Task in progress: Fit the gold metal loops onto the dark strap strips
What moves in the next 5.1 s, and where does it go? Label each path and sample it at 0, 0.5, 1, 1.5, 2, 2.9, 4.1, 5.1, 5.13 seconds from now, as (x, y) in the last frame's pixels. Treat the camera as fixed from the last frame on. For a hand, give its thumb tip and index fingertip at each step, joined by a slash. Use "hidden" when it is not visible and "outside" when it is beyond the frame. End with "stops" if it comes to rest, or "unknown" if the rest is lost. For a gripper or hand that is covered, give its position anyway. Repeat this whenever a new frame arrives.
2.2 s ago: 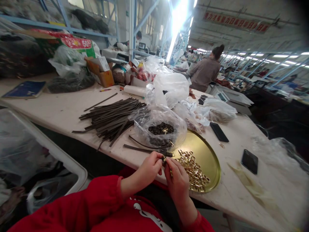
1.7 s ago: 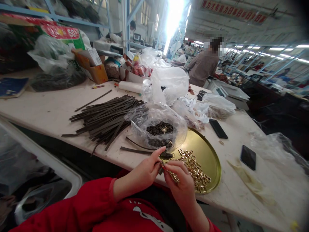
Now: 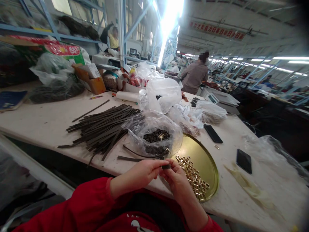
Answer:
dark strap strip: (165, 167) (157, 153) (151, 154) (157, 153) (158, 162) (158, 159) (156, 169) (154, 172) (155, 173)
gold metal loop: (167, 166) (158, 153) hidden hidden hidden hidden hidden (158, 168) (158, 169)
small dark keeper loop: hidden hidden (157, 138) (161, 151) (159, 160) (159, 158) (156, 169) hidden hidden
left hand: (161, 170)/(170, 164) (157, 155)/(156, 158) (151, 154)/(151, 157) (157, 154)/(157, 157) (157, 162)/(156, 164) (155, 162)/(155, 166) (154, 171)/(155, 174) (156, 174)/(160, 165) (156, 175)/(161, 166)
right hand: (163, 167)/(165, 163) (164, 138)/(163, 139) (158, 139)/(157, 139) (161, 154)/(163, 153) (159, 162)/(164, 164) (161, 162)/(161, 164) (158, 167)/(157, 170) (160, 172)/(158, 166) (160, 173)/(157, 166)

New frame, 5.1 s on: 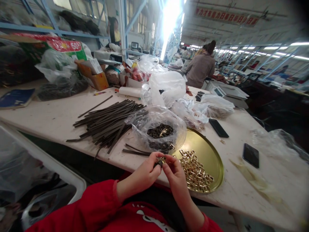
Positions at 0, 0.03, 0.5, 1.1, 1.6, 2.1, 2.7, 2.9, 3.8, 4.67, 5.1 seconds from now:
dark strap strip: (158, 164) (159, 164) (157, 171) (161, 165) (165, 170) (168, 180) (165, 177) (165, 176) (162, 183) (148, 154) (147, 153)
gold metal loop: (162, 160) (162, 161) (160, 170) (164, 165) (168, 170) (171, 181) (168, 178) (166, 176) hidden hidden hidden
left hand: (160, 166)/(164, 157) (160, 167)/(164, 158) (158, 176)/(162, 158) (163, 166)/(162, 166) (170, 170)/(166, 171) (170, 182)/(168, 184) (166, 181)/(168, 177) (165, 177)/(164, 177) (164, 193)/(163, 199) (132, 128)/(132, 129) (124, 120)/(123, 121)
right hand: (164, 164)/(162, 158) (164, 165)/(161, 159) (164, 175)/(158, 166) (163, 168)/(164, 157) (172, 167)/(168, 167) (165, 185)/(166, 180) (173, 173)/(170, 174) (170, 169)/(167, 169) (169, 188)/(161, 177) (162, 154)/(163, 146) (162, 156)/(164, 147)

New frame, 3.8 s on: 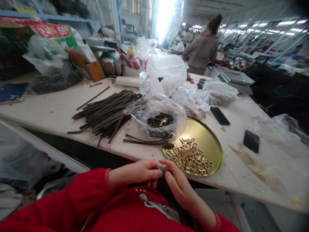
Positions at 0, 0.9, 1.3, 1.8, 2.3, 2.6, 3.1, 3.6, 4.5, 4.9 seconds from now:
dark strap strip: (162, 169) (148, 143) (147, 142) hidden hidden hidden hidden hidden hidden hidden
dark strap strip: hidden hidden (122, 105) (127, 141) (146, 153) (143, 143) (141, 141) (150, 134) (159, 138) (162, 141)
small dark keeper loop: hidden hidden hidden hidden hidden hidden (165, 120) (166, 121) (168, 133) (169, 137)
left hand: (163, 177)/(163, 183) (130, 118)/(130, 120) (123, 111)/(121, 112) (136, 132)/(137, 130) (156, 146)/(160, 145) (151, 136)/(154, 136) (148, 135)/(152, 134) (152, 135)/(155, 137) (157, 139)/(157, 144) (159, 141)/(157, 147)
right hand: (168, 173)/(161, 163) (162, 143)/(163, 135) (162, 144)/(164, 136) (170, 135)/(167, 131) (168, 124)/(165, 128) (161, 116)/(161, 116) (168, 123)/(165, 121) (167, 120)/(168, 122) (172, 129)/(172, 130) (175, 131)/(175, 133)

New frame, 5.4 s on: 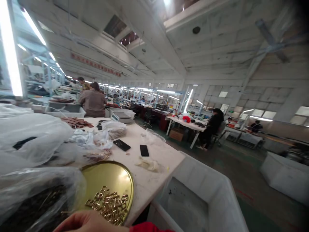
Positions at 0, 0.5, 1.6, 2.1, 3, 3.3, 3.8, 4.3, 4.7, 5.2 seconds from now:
gold metal loop: hidden hidden (79, 219) outside outside outside outside outside outside outside
right hand: outside outside (81, 226)/(86, 224) outside outside outside outside outside outside outside

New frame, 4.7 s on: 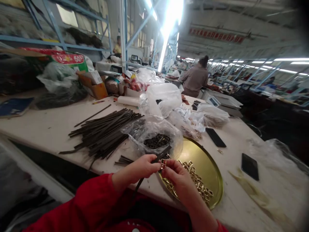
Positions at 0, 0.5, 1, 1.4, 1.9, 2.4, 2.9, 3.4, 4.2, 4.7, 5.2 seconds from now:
dark strap strip: (156, 160) (156, 160) (159, 160) (158, 167) (156, 168) (158, 165) (156, 171) (155, 181) (155, 180) (161, 178) (160, 186)
gold metal loop: (163, 165) (164, 164) (166, 162) (166, 164) (163, 165) (169, 160) (160, 171) (159, 181) (159, 181) (164, 179) (163, 187)
left hand: (161, 166)/(158, 167) (161, 166)/(156, 167) (163, 164)/(158, 168) (164, 171)/(161, 172) (160, 171)/(157, 175) (155, 168)/(155, 173) (156, 173)/(155, 177) (161, 182)/(157, 187) (159, 182)/(156, 184) (162, 181)/(158, 183) (161, 188)/(160, 190)
right hand: (165, 167)/(164, 163) (162, 168)/(163, 163) (167, 161)/(165, 161) (167, 167)/(166, 161) (162, 170)/(161, 162) (169, 165)/(169, 157) (162, 173)/(161, 166) (161, 179)/(161, 184) (161, 184)/(161, 186) (167, 178)/(169, 182) (167, 190)/(168, 189)

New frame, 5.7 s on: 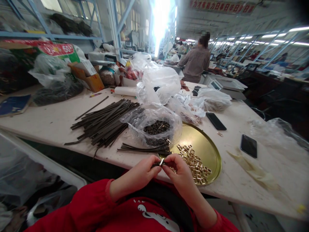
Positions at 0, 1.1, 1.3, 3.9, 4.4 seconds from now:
dark strap strip: (158, 164) (163, 158) (158, 157) hidden hidden
left hand: (161, 169)/(163, 168) (160, 160)/(171, 151) (157, 159)/(168, 157) unknown
right hand: (163, 165)/(165, 163) (164, 154)/(162, 148) (160, 154)/(158, 149) unknown

